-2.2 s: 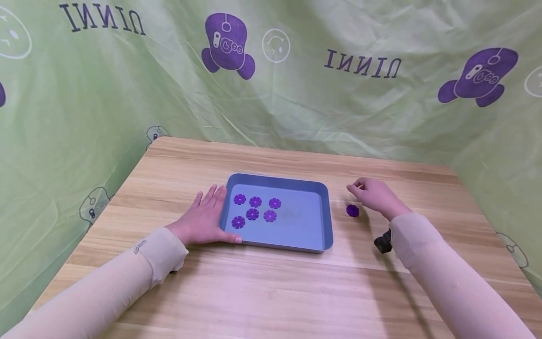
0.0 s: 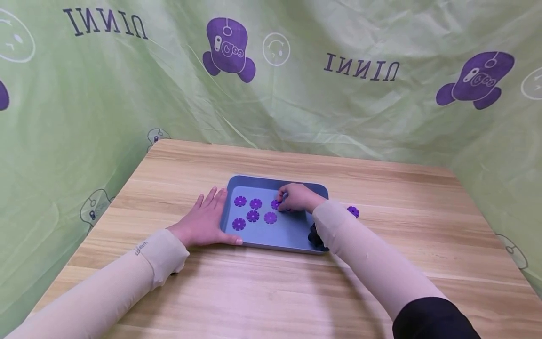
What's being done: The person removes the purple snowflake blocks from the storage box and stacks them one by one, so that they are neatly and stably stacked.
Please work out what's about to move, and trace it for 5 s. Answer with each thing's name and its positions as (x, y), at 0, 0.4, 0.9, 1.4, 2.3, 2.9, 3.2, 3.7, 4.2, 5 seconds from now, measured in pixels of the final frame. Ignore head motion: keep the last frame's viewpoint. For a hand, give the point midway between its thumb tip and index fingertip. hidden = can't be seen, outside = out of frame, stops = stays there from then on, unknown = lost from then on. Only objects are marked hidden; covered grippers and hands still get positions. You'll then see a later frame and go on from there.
purple snowflake block: (276, 204) (279, 203) (281, 202) (283, 203) (294, 196) (310, 193) (323, 192) (341, 196) (351, 203) (355, 209)
right hand: (277, 207) (278, 206) (283, 202) (286, 202) (298, 194) (314, 192) (327, 192) (346, 195) (358, 201) (361, 208)

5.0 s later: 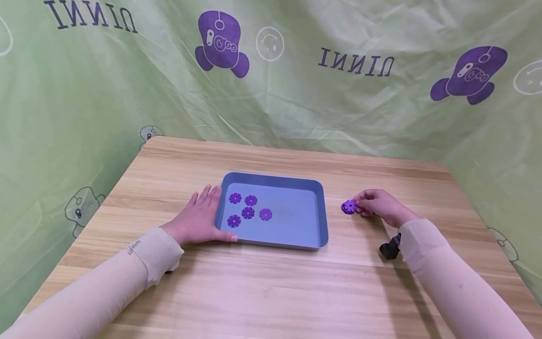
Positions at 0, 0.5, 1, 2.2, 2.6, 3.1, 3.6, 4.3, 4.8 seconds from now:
right hand: (356, 204) (356, 204) (354, 203) (354, 203) (354, 191) (301, 185) (270, 204) (263, 212) (266, 215)

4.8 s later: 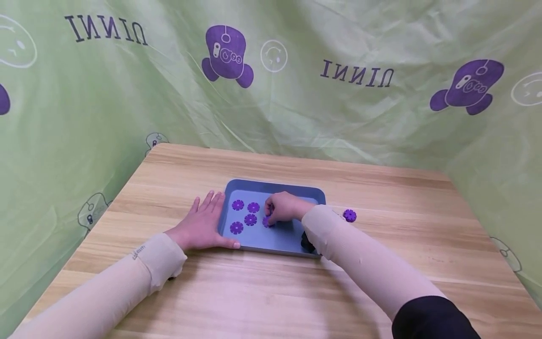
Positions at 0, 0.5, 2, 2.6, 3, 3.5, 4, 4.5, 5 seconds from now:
purple snowflake block: (268, 221) (268, 223) (284, 204) (302, 200) (321, 197) (338, 200) (350, 204) (352, 211) (351, 213)
right hand: (268, 221) (269, 224) (287, 202) (305, 198) (326, 196) (343, 199) (356, 204) (358, 210) (357, 212)

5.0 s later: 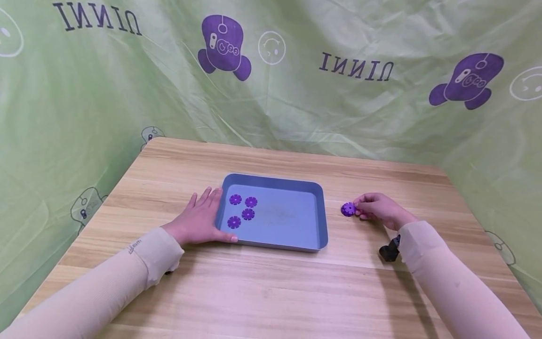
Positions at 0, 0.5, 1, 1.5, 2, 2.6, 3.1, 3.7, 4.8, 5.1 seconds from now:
right hand: (355, 207) (355, 207) (355, 206) (355, 206) (355, 206) (342, 191) (313, 182) (273, 183) (249, 201) (250, 204)

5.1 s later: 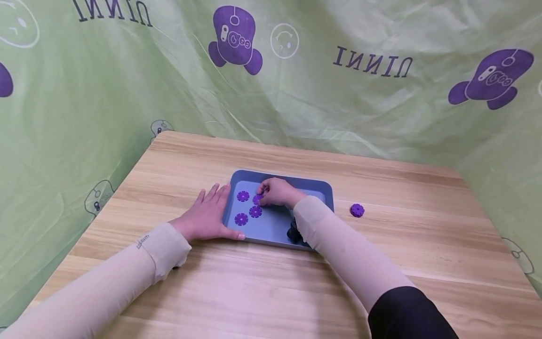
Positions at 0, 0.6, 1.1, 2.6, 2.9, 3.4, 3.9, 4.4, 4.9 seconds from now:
purple snowflake block: (258, 200) (260, 200) (268, 196) (333, 185) (341, 188) (355, 196) (360, 202) stops
right hand: (258, 201) (262, 197) (270, 194) (337, 184) (346, 187) (360, 195) (366, 202) (367, 205) (365, 206)

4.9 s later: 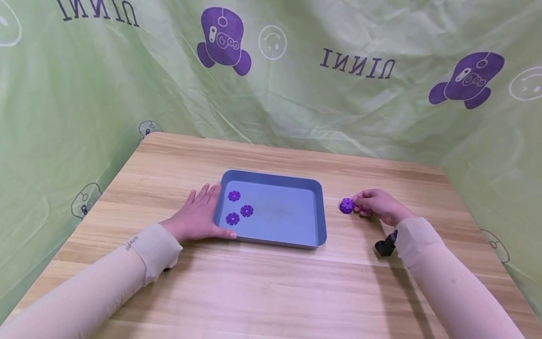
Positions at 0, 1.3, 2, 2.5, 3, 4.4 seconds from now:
right hand: (353, 203) (352, 204) (353, 203) (342, 188) (315, 182) (249, 204)

